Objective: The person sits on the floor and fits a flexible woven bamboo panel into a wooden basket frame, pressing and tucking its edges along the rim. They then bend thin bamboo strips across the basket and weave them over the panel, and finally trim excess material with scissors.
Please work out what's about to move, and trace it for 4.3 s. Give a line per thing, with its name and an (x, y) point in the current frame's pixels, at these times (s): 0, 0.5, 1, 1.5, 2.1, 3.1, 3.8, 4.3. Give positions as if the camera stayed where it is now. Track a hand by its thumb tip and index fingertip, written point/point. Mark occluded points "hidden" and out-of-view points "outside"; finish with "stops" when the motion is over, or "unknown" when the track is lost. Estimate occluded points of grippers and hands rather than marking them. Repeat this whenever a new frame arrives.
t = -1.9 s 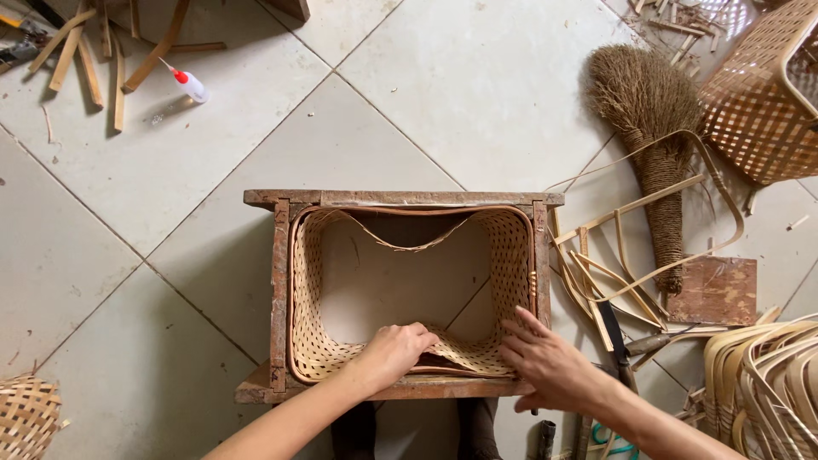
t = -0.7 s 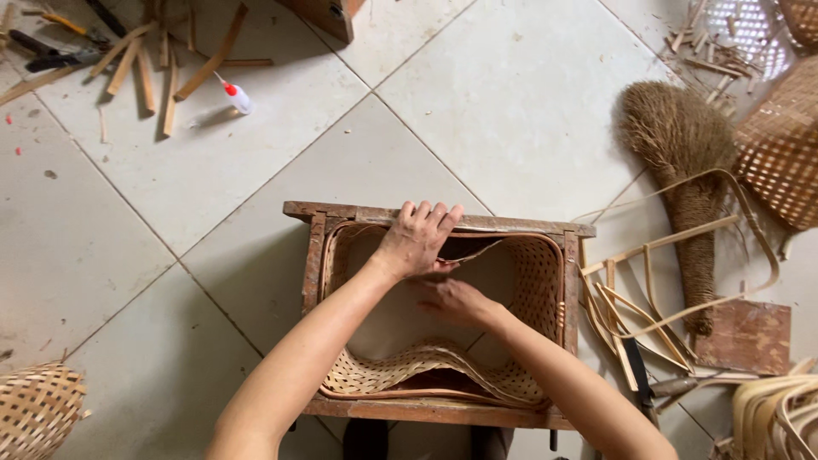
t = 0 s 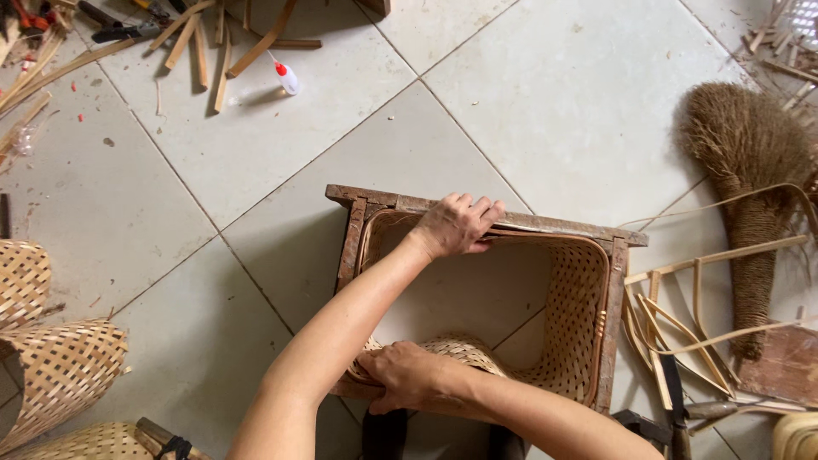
woven bamboo panel: (476, 313) (471, 309) (469, 306) (462, 307) (460, 312) (456, 312) (456, 316) (452, 310)
left hand: (483, 251)/(497, 202) (353, 417)/(368, 346) (322, 415)/(321, 357) (482, 258)/(486, 193) (480, 248)/(475, 209) (451, 424)/(473, 364) (453, 423)/(453, 381) (449, 414)/(450, 378)
right hand: (370, 420)/(365, 366) (445, 359)/(431, 344) (439, 358)/(425, 347) (443, 267)/(437, 262) (440, 251)/(432, 248) (450, 360)/(432, 346) (470, 398)/(475, 388) (481, 353)/(476, 355)

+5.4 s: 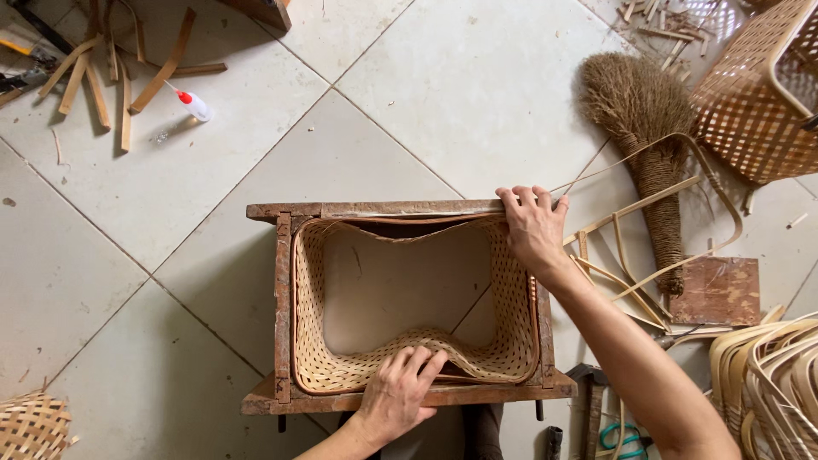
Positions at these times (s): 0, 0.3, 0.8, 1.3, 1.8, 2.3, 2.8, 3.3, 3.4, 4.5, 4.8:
woven bamboo panel: (414, 304) (413, 303) (417, 298) (416, 300) (411, 301) (410, 307) (405, 312) (408, 308) (409, 310) (409, 283) (409, 283)
thin bent bamboo hoop: (645, 218) (645, 218) (645, 218) (645, 218) (645, 218) (645, 218) (645, 218) (645, 218) (645, 218) (624, 216) (706, 136)
left hand: (435, 412)/(440, 353) (432, 411)/(442, 365) (435, 406)/(445, 360) (432, 408)/(435, 369) (443, 283)/(427, 221) (415, 238)/(402, 206) (414, 242)/(397, 211) (416, 241)/(401, 212) (415, 241)/(401, 212) (415, 232)/(411, 188) (455, 280)/(466, 254)
right hand: (511, 220)/(504, 184) (517, 217)/(502, 189) (416, 351)/(400, 346) (409, 359)/(397, 351) (397, 282)/(389, 267) (385, 251)/(382, 241) (376, 247)/(376, 243) (358, 250)/(358, 244) (359, 249)/(359, 243) (567, 243)/(571, 244) (696, 309)/(693, 302)

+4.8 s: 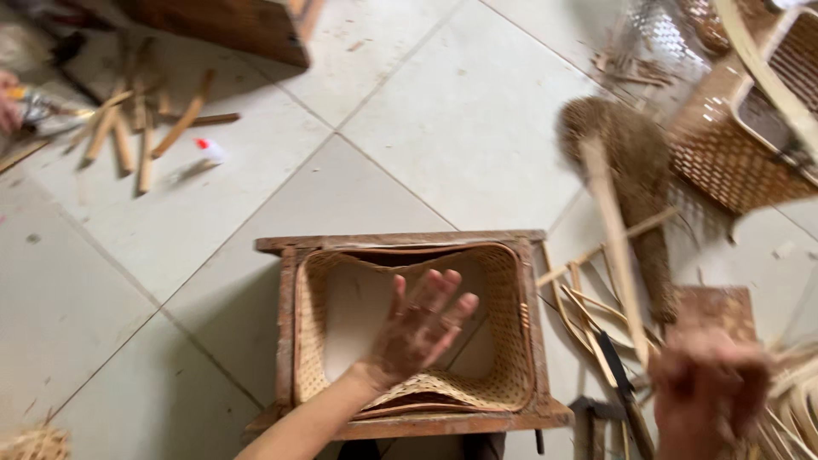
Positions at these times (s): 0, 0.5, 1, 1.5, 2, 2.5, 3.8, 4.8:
thin bent bamboo hoop: (697, 179) (461, 299) (443, 319) (418, 320) stops
left hand: (459, 323)/(469, 297) (466, 374)/(472, 368) (472, 388)/(477, 380) (438, 378)/(445, 372) (413, 318)/(421, 307) (398, 277)/(403, 276) (352, 370)/(355, 358) (398, 379)/(414, 373)
right hand: (708, 351)/(704, 344) (551, 231)/(551, 210) (483, 264)/(485, 260) (497, 246)/(495, 242) (519, 268)/(497, 249) (525, 321)/(515, 296) (425, 370)/(420, 367) (439, 372)/(429, 365)

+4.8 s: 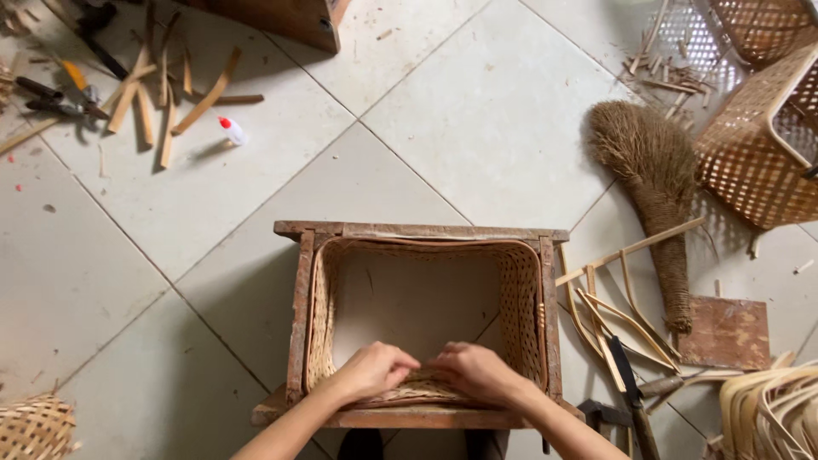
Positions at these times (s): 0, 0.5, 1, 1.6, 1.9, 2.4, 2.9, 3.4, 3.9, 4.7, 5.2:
thin bent bamboo hoop: hidden hidden hidden hidden hidden hidden hidden hidden outside (444, 175) (463, 277)
black-bladed knife with wooden handle: (633, 394) (633, 394) (633, 394) (633, 394) (633, 394) (633, 394) (633, 394) (633, 394) (633, 394) (633, 394) (619, 376)
left hand: (398, 375)/(415, 370) (397, 409)/(405, 393) (401, 405)/(406, 390) (405, 411)/(416, 386) (406, 405)/(420, 386) (416, 428)/(424, 388) (430, 428)/(424, 385) (430, 254)/(419, 240) (399, 319)/(401, 279) (438, 408)/(456, 384) (470, 385)/(477, 367)
right hand: (441, 371)/(431, 362) (429, 413)/(427, 395) (437, 413)/(425, 389) (450, 413)/(430, 388) (455, 413)/(434, 388) (455, 426)/(443, 389) (454, 433)/(444, 402) (446, 453)/(434, 413) outside (598, 394)/(602, 384) (618, 373)/(626, 363)

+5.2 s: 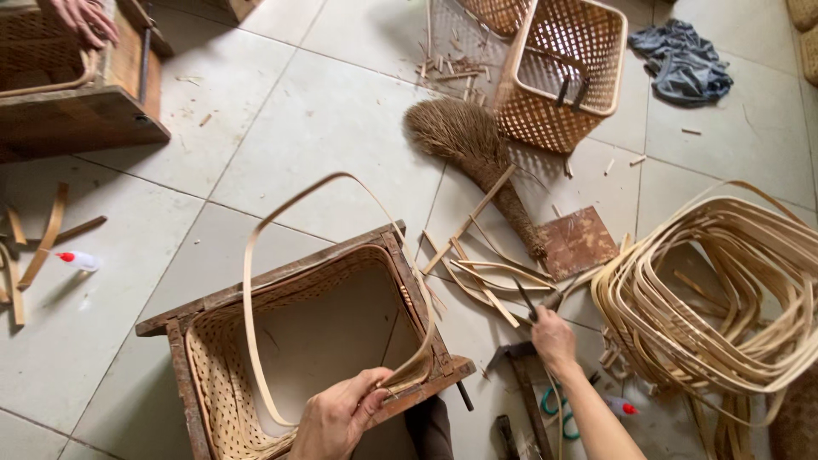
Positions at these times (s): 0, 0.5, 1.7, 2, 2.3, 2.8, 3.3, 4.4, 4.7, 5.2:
thin bent bamboo hoop: (339, 296) (345, 295) (322, 277) (315, 271) (315, 269) (318, 270) (328, 286) (378, 296) (366, 293) (322, 277)
black-bladed knife with wooden handle: (536, 317) (442, 348) (418, 362) (438, 346) (447, 374) (407, 361) (517, 309) (547, 284) (528, 347) (540, 321)
left hand: (381, 391)/(385, 371) (386, 387)/(390, 371) (373, 347)/(375, 322) (368, 345)/(372, 317) (353, 355)/(363, 324) (363, 363)/(369, 334) (375, 378)/(384, 347) (391, 412)/(411, 399) (380, 416)/(399, 398) (333, 405)/(352, 384)
right hand: (533, 315)/(534, 303) (444, 341)/(433, 347) (391, 363)/(405, 352) (435, 336)/(411, 320) (430, 387)/(412, 330) (394, 377)/(372, 343) (512, 275)/(509, 276) (585, 249)/(575, 227) (544, 337)/(517, 289) (554, 277)/(541, 276)

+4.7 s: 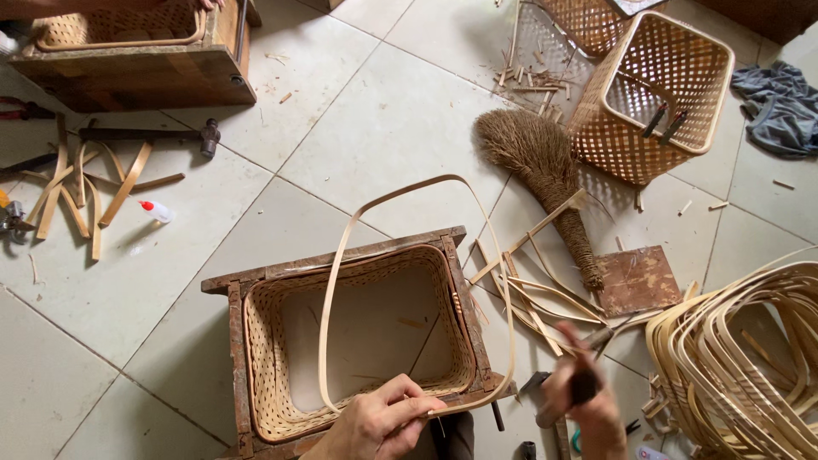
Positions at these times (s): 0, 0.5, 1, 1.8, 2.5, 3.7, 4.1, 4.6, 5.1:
thin bent bamboo hoop: (417, 296) (379, 273) (398, 297) (388, 266) (433, 304) (398, 296) (400, 301) (385, 303) (389, 311)
black-bladed knife with wooden handle: (575, 386) (582, 359) (511, 365) (495, 369) stops
left hand: (412, 423)/(435, 409) (371, 402)/(393, 386) (387, 417)/(409, 406) (260, 319)/(286, 312) (321, 398)/(322, 377) (350, 438)/(321, 401) (341, 446)/(325, 412) (339, 455)/(321, 422) (341, 455)/(321, 425)
right hand: (594, 379)/(570, 322) (607, 317)/(590, 311) (517, 345)/(507, 305) (509, 349)/(521, 324) (433, 409)/(406, 379) (400, 384)/(387, 382) (433, 321)/(428, 314) (469, 238)/(475, 246) (481, 255)/(486, 264)

